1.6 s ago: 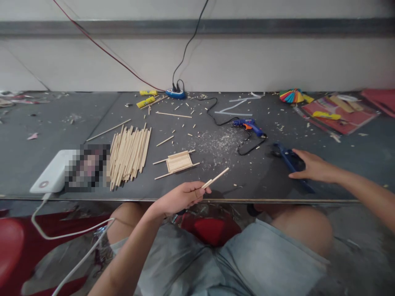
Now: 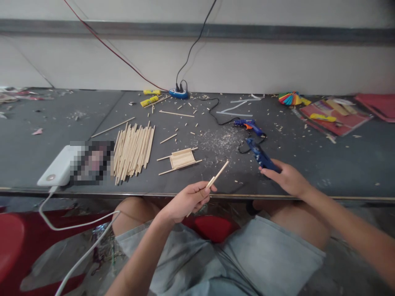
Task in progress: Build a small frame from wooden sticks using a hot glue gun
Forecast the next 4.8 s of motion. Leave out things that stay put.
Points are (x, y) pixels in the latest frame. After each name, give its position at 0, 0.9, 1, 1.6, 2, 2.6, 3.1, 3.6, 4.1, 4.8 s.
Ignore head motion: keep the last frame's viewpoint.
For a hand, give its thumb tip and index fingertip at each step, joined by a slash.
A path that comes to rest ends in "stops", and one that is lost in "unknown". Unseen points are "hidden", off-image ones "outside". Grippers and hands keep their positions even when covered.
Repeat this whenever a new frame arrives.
blue cutting pliers: (264, 160) (244, 176) (243, 176) (240, 175) (240, 173) (246, 171) (244, 166) (241, 164) (238, 164) (229, 150)
long wooden stick: (209, 187) (211, 188) (210, 188) (209, 187) (210, 183) (217, 181) (219, 178) (216, 174) (214, 175) (205, 171)
short wooden stick: (207, 186) (209, 187) (208, 187) (208, 187) hidden hidden hidden hidden hidden (204, 171)
left hand: (211, 188)/(216, 194) (213, 190)/(216, 195) (212, 189)/(216, 196) (211, 190)/(215, 197) (212, 188)/(215, 194) (214, 189)/(221, 194) (215, 185)/(221, 190) (214, 182)/(218, 190) (213, 181)/(216, 190) (208, 173)/(211, 179)
right hand: (262, 169)/(260, 168) (246, 185)/(246, 186) (245, 185)/(247, 187) (241, 183)/(248, 189) (240, 179)/(247, 185) (249, 181)/(244, 174) (249, 172)/(246, 179) (245, 169)/(243, 177) (244, 163)/(243, 178) (238, 149)/(246, 166)

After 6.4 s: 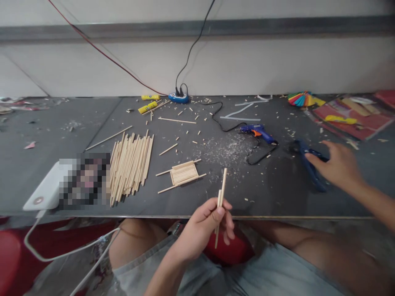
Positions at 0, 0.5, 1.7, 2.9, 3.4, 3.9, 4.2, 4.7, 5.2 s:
long wooden stick: (220, 207) (237, 208) (257, 198) (258, 208) (245, 193) (244, 208) (244, 212) (247, 219) (249, 218)
short wooden stick: (218, 205) (235, 204) (255, 201) (253, 200) (231, 181) (231, 188) (232, 190) (241, 199) (244, 201)
left hand: (224, 207)/(230, 211) (244, 207)/(248, 209) (258, 229)/(258, 178) (254, 206)/(265, 205) (234, 176)/(232, 174) (233, 181)/(225, 165) (233, 183)/(228, 170) (241, 190)/(236, 177) (245, 195)/(242, 179)
right hand: (307, 152)/(321, 142) (272, 187)/(264, 178) (251, 181)/(249, 187) (249, 187)/(246, 191) (243, 183)/(237, 184) (237, 195)/(236, 201) (236, 199)/(239, 206) (238, 202)/(240, 212) (242, 203)/(245, 215)

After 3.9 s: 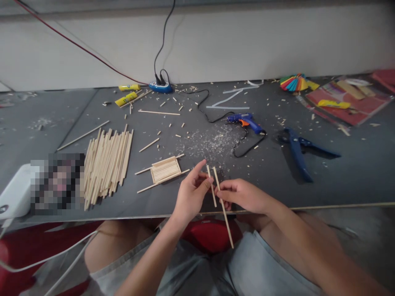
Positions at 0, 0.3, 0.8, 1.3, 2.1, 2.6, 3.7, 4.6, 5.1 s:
long wooden stick: (223, 207) (224, 211) (227, 218) (227, 218) (229, 218) (230, 220) (230, 221) (232, 224) (232, 206)
short wooden stick: (212, 186) (212, 188) (221, 198) (223, 200) (225, 200) (225, 201) (225, 202) (226, 207) (227, 200)
left hand: (213, 179)/(206, 161) (213, 181)/(210, 167) (221, 188)/(217, 174) (224, 193)/(222, 176) (226, 193)/(223, 176) (226, 193)/(224, 177) (225, 192)/(220, 175) (226, 190)/(226, 191) (230, 198)/(233, 200)
right hand: (217, 193)/(217, 200) (216, 197)/(220, 204) (218, 201)/(221, 210) (220, 202)/(225, 214) (221, 205)/(228, 217) (222, 205)/(227, 215) (221, 206)/(226, 215) (223, 213)/(230, 223) (235, 212)/(231, 206)

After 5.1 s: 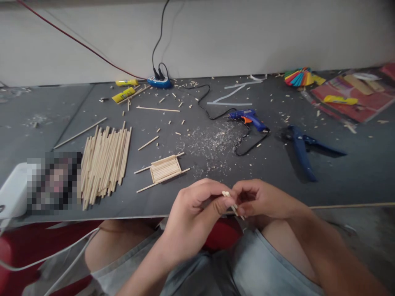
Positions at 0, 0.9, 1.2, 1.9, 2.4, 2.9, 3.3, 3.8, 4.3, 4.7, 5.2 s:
long wooden stick: (235, 209) (255, 191) (244, 176) (229, 179) (230, 181) (227, 177) (225, 178) (224, 178) (225, 179) (226, 178) (236, 174)
short wooden stick: (230, 202) (257, 206) (239, 192) (225, 195) (226, 197) (226, 194) (226, 194) (226, 195) (227, 196) (226, 197) (218, 187)
left hand: (233, 202)/(237, 203) (257, 234)/(272, 230) (231, 201)/(247, 201) (230, 198)/(228, 180) (231, 202)/(231, 183) (231, 204)/(226, 173) (232, 206)/(221, 169) (234, 209)/(222, 170) (234, 209)/(223, 170) (232, 205)/(224, 174) (225, 196)/(227, 188)
right hand: (238, 215)/(234, 208) (245, 177)/(250, 189) (240, 168)/(240, 176) (227, 176)/(225, 181) (228, 179)/(226, 182) (226, 180)/(220, 179) (224, 184)/(218, 182) (224, 184)/(216, 182) (224, 184)/(217, 182) (225, 186)/(218, 183) (233, 177)/(228, 178)

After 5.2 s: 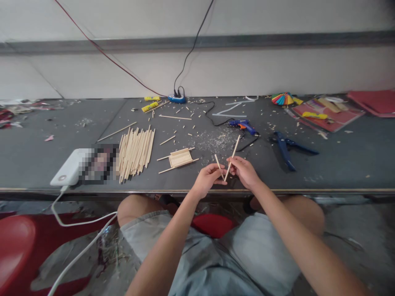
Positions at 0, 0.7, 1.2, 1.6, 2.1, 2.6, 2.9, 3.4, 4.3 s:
long wooden stick: (232, 158) (230, 159) (227, 160) (234, 156) (234, 157) (234, 156) (235, 154) (232, 150) (229, 150)
short wooden stick: (219, 166) (221, 171) (223, 174) (228, 168) (229, 167) (228, 167) (229, 163) (228, 160) (226, 160)
left hand: (224, 171)/(226, 168) (224, 171)/(227, 168) (228, 173)/(227, 165) (229, 179)/(231, 167) (228, 178)/(231, 168) (227, 177)/(230, 167) (226, 174)/(228, 167) stops

